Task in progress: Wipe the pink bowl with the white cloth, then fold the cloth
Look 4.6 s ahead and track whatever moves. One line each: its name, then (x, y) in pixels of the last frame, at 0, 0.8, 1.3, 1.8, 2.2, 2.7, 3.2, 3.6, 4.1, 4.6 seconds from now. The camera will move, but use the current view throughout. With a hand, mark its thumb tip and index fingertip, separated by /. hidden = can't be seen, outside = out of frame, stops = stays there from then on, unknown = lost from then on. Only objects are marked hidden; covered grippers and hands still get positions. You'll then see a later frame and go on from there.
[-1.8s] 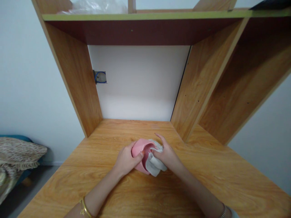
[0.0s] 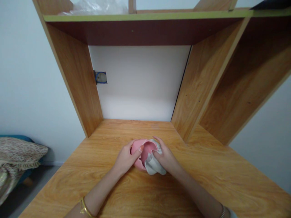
pink bowl: (144, 153) (145, 147) (143, 157) (146, 146) (145, 144) (144, 152) (137, 148) (133, 142) (134, 137) (146, 142)
white cloth: (155, 162) (157, 161) (156, 164) (155, 159) (154, 160) (154, 161) (154, 157) (151, 158) (145, 167) (145, 167)
left hand: (142, 147)/(142, 142) (148, 153)/(142, 140) (146, 155)/(144, 147) (145, 152)/(137, 136) (147, 152)/(141, 142) (146, 154)/(143, 147) (132, 142)/(133, 150) (125, 136)/(124, 147) (126, 135)/(125, 147) (143, 145)/(140, 139)
right hand: (155, 152)/(153, 137) (156, 149)/(159, 134) (155, 154)/(153, 135) (158, 147)/(161, 133) (154, 149)/(158, 135) (156, 149)/(159, 133) (154, 146)/(156, 139) (161, 140)/(160, 145) (154, 143)/(153, 143) (154, 142)/(154, 136)

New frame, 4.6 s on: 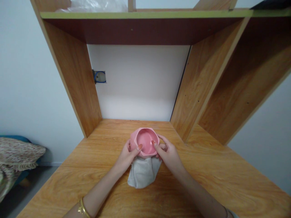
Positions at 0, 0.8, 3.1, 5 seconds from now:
pink bowl: (145, 142) (170, 134) (172, 139) (172, 139)
white cloth: (144, 170) (144, 170) (153, 162) (164, 163)
left hand: (142, 145)/(140, 139) (136, 144)/(139, 144) (143, 149)/(153, 160) (132, 159)/(135, 158)
right hand: (153, 142)/(153, 136) (181, 135)/(176, 135) (152, 162)/(156, 161) unknown

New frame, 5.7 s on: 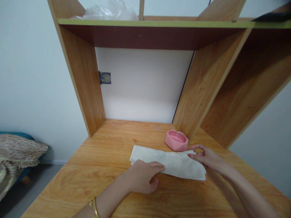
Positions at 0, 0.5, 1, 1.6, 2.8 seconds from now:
white cloth: (168, 163) (161, 157) (148, 160) (146, 159) (182, 162)
left hand: (157, 182)/(168, 172) (151, 174)/(160, 169) (128, 149)/(128, 153) (127, 143)/(127, 147) (130, 148)/(131, 152)
right hand: (187, 154)/(190, 151) (166, 137)/(165, 132) (140, 144)/(138, 137) (138, 141)/(138, 140) (191, 159)/(203, 165)

